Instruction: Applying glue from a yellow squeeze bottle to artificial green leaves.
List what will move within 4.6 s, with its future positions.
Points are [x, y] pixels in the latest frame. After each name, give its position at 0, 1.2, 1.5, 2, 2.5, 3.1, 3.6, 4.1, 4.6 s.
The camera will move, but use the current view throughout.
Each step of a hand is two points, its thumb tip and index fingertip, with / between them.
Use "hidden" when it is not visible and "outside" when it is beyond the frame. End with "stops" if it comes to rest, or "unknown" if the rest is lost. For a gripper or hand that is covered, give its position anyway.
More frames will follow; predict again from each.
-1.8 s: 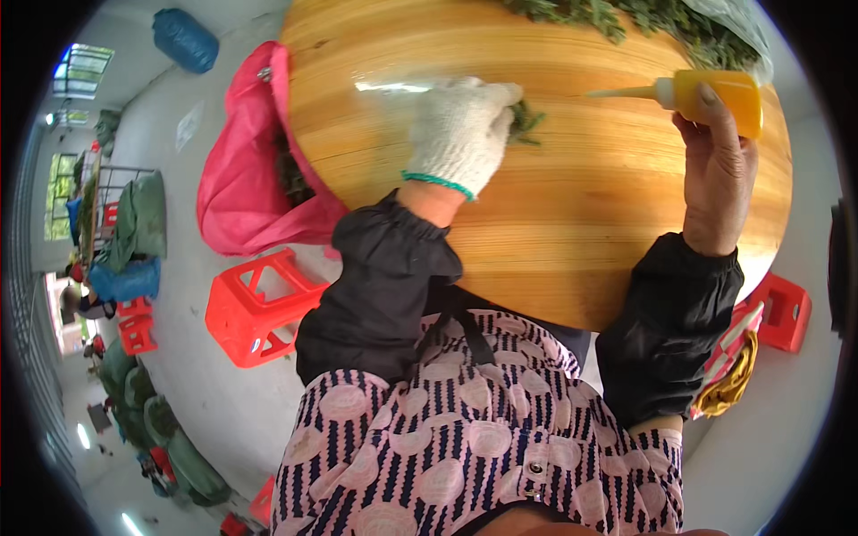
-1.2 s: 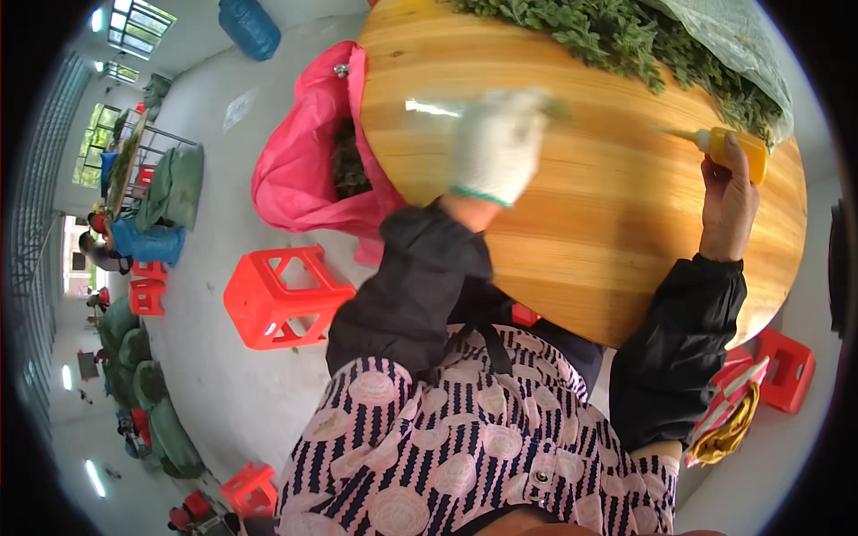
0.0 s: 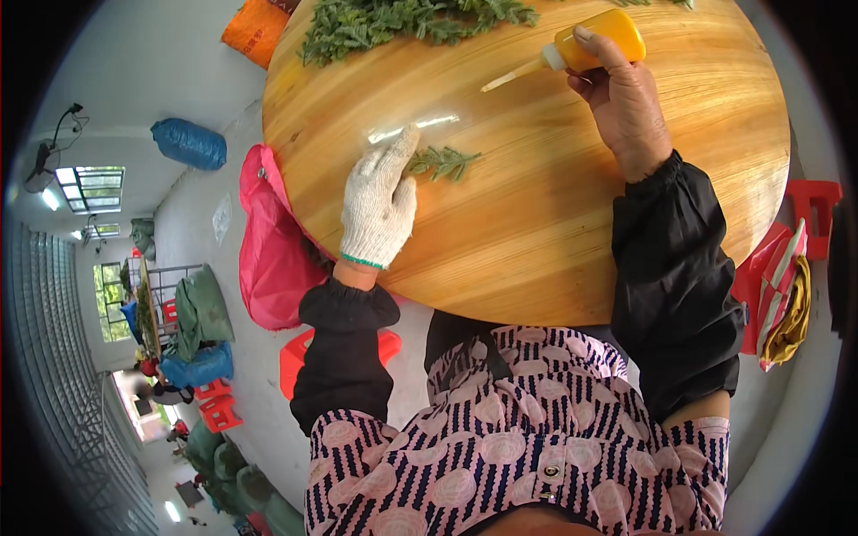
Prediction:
yellow squeeze glue bottle: [595, 42] [507, 105] [513, 105] [530, 88] [538, 80] [537, 78] [561, 61] [617, 37] [622, 42]
green artificial leaf sprig: [441, 162] [445, 164] [447, 163] [448, 161] [448, 160] [450, 160] [448, 159] [384, 169] hidden
left hand: [395, 186]/[402, 137] [441, 172]/[409, 132] [441, 172]/[413, 134] [444, 172]/[416, 135] [445, 171]/[419, 136] [442, 170]/[421, 137] [442, 172]/[421, 137] [375, 193]/[360, 170] [313, 143]/[298, 121]
right hand: [587, 34]/[579, 35] [466, 153]/[485, 91] [471, 157]/[487, 89] [493, 135]/[503, 88] [500, 127]/[510, 81] [501, 120]/[510, 79] [524, 91]/[532, 63] [609, 24]/[606, 22] [612, 30]/[607, 34]

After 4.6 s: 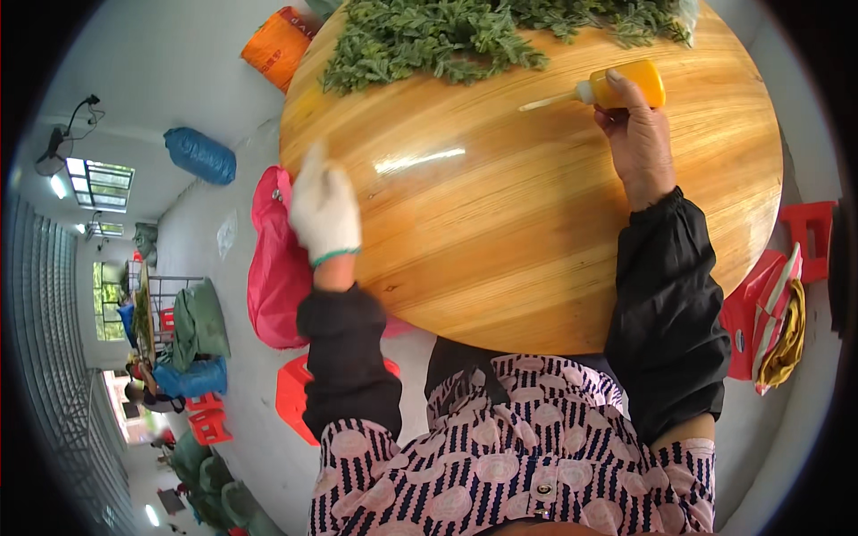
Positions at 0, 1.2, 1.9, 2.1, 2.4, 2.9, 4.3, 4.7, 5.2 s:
yellow squeeze glue bottle: [623, 86] [618, 83] [559, 111] [540, 126] [540, 129] [537, 134] [563, 116] stops
green artificial leaf sprig: hidden [451, 95] [463, 193] [462, 193] [466, 192] [469, 193] [471, 184] stops
left hand: [332, 171]/[318, 148] [445, 101]/[428, 73] [448, 214]/[414, 174] [452, 208]/[410, 165] [459, 210]/[432, 167] [458, 212]/[429, 168] [466, 203]/[445, 162] stops
right hand: [615, 75]/[610, 78] [607, 74]/[603, 79] [537, 127]/[538, 115] [511, 146]/[516, 129] [513, 152]/[518, 134] [505, 164]/[515, 139] [529, 145]/[544, 116] [535, 134]/[546, 117] [529, 136]/[542, 114]

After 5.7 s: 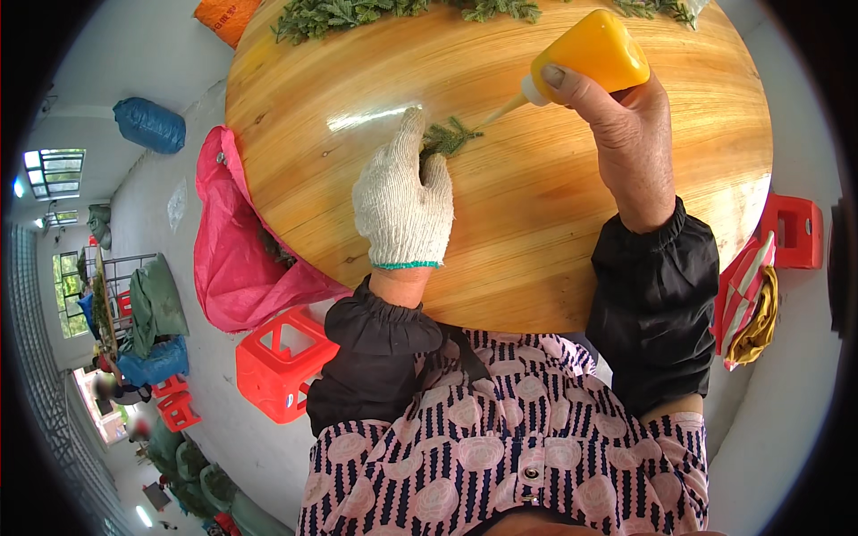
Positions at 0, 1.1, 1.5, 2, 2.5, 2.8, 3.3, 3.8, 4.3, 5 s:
yellow squeeze glue bottle: [589, 59] [580, 58] [580, 54] [574, 51] [583, 51] [536, 93] [516, 107] [528, 110] [535, 102] [542, 96]
green artificial leaf sprig: hidden hidden hidden [426, 126] [418, 123] [422, 125] [435, 124] [443, 124] [445, 122] [450, 124]
left hand: [435, 161]/[418, 115] [277, 106]/[260, 91] [343, 28]/[310, 21] [422, 182]/[392, 150] [414, 137]/[411, 84] [427, 134]/[400, 79] [440, 131]/[409, 79] [449, 132]/[423, 81] [453, 132]/[431, 79] [447, 135]/[433, 84]
right hand: [549, 73]/[556, 60] [570, 49]/[565, 51] [567, 49]/[560, 54] [564, 46]/[557, 47] [564, 54]/[555, 44] [481, 131]/[513, 70] [466, 141]/[506, 73] [472, 142]/[515, 79] [480, 132]/[521, 77] [493, 126]/[521, 82]

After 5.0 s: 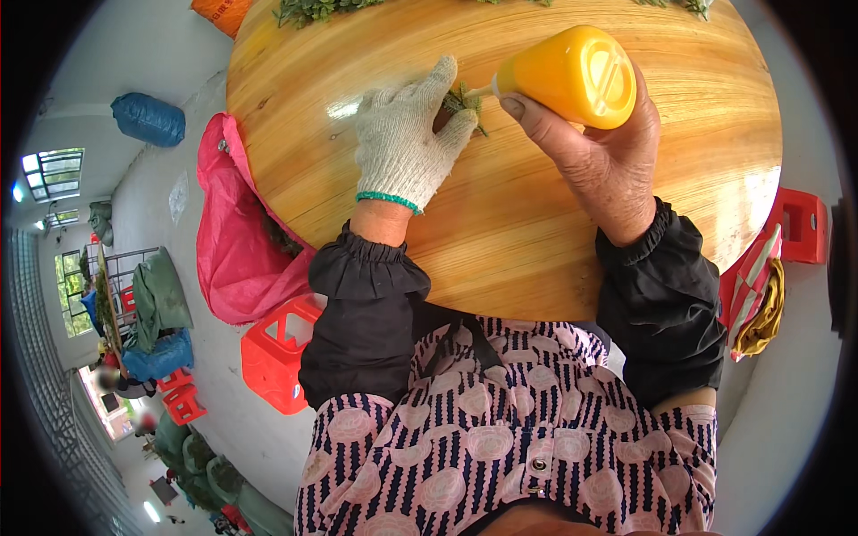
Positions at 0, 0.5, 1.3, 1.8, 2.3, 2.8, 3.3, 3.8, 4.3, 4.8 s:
yellow squeeze glue bottle: [566, 78] [573, 75] [579, 78] [661, 35] [651, 40] [656, 42] [659, 43] [651, 39] [642, 42] [641, 43]
green artificial leaf sprig: [464, 106] [465, 107] [469, 110] [410, 105] hidden hidden hidden hidden hidden hidden
green artificial leaf sprig: hidden hidden hidden hidden hidden hidden hidden [443, 129] [451, 174] [513, 168]
green artificial leaf sprig: hidden hidden hidden hidden hidden hidden hidden [413, 126] [425, 160] [416, 103]
left hand: [461, 117]/[446, 66] [454, 117]/[453, 72] [453, 115]/[455, 75] [385, 113]/[387, 90] [249, 160]/[225, 144] [467, 6]/outside [460, 0]/outside [385, 142]/[394, 108] [417, 197]/[421, 152] [378, 104]/[353, 52]
right hand: [515, 107]/[544, 63] [516, 108]/[543, 66] [527, 120]/[549, 72] [658, 22]/[645, 15] [646, 27]/[635, 34] [653, 26]/[640, 33] [651, 25]/[640, 30] [646, 22]/[633, 25] stops

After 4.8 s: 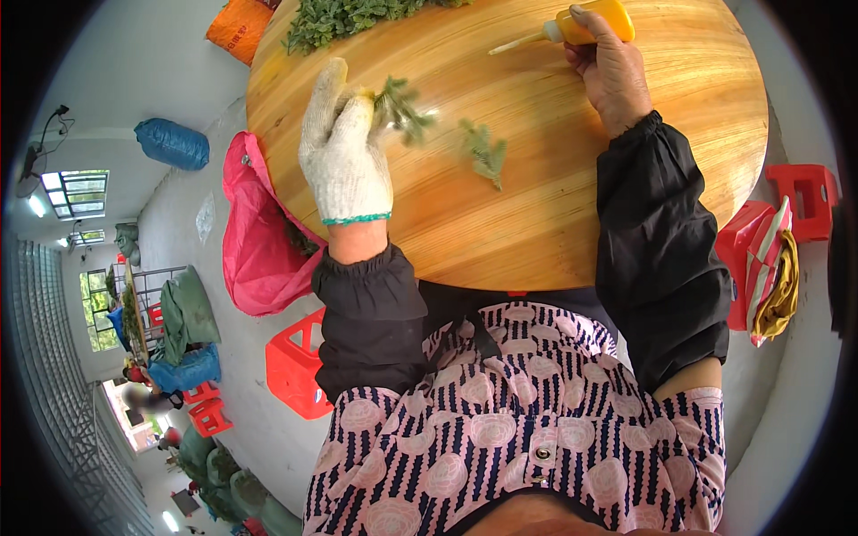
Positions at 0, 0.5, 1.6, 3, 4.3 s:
yellow squeeze glue bottle: [593, 24] [590, 23] [561, 20] [496, 71] [497, 72]
green artificial leaf sprig: [484, 153] [487, 142] [435, 142] [439, 140] [442, 141]
green artificial leaf sprig: [401, 110] [375, 119] stops
left hand: [362, 111]/[341, 72] [478, 158]/[473, 111] [425, 133]/[424, 87] [456, 153]/[410, 103] [461, 163]/[418, 113]
right hand: [588, 8]/[584, 11] [582, 3]/[578, 3] [543, 6]/[539, 2] [459, 114]/[471, 63] [459, 114]/[467, 63]

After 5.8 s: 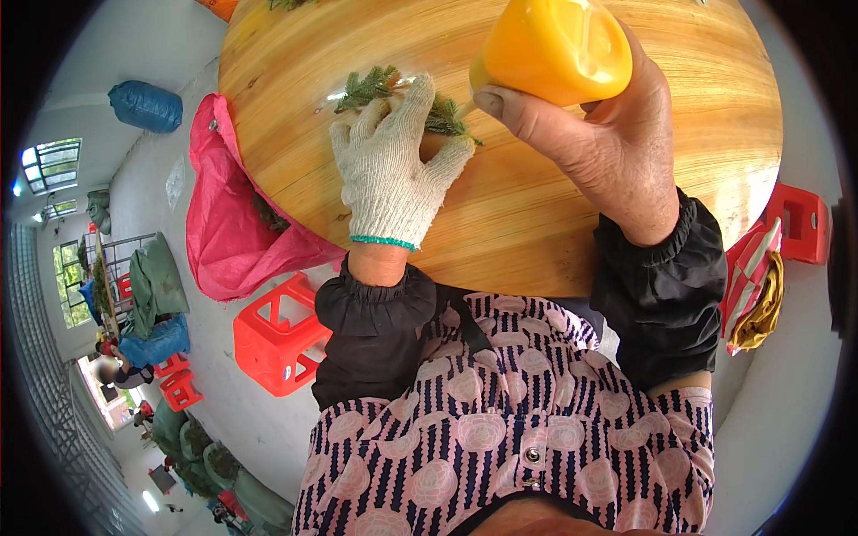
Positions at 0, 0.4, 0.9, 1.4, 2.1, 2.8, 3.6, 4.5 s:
yellow squeeze glue bottle: [551, 50] [560, 54] [571, 56] [620, 34] [638, 18] [634, 13] [516, 45] [514, 52]
green artificial leaf sprig: [367, 88] [367, 88] [367, 88] [367, 88] [367, 88] [367, 88] [414, 81] [419, 84]
left hand: [460, 148]/[428, 89] [459, 152]/[428, 90] [460, 153]/[429, 91] [448, 137]/[431, 91] [224, 206]/[199, 201] [347, 101]/[315, 70] [431, 95]/[398, 45] [431, 95]/[407, 52]
right hand: [496, 105]/[513, 37] [502, 106]/[519, 22] [512, 111]/[530, 20] [581, 59]/[582, 0] [633, 21]/[618, 15] [622, 7]/[608, 4] [456, 82]/[497, 20] [455, 90]/[493, 29]

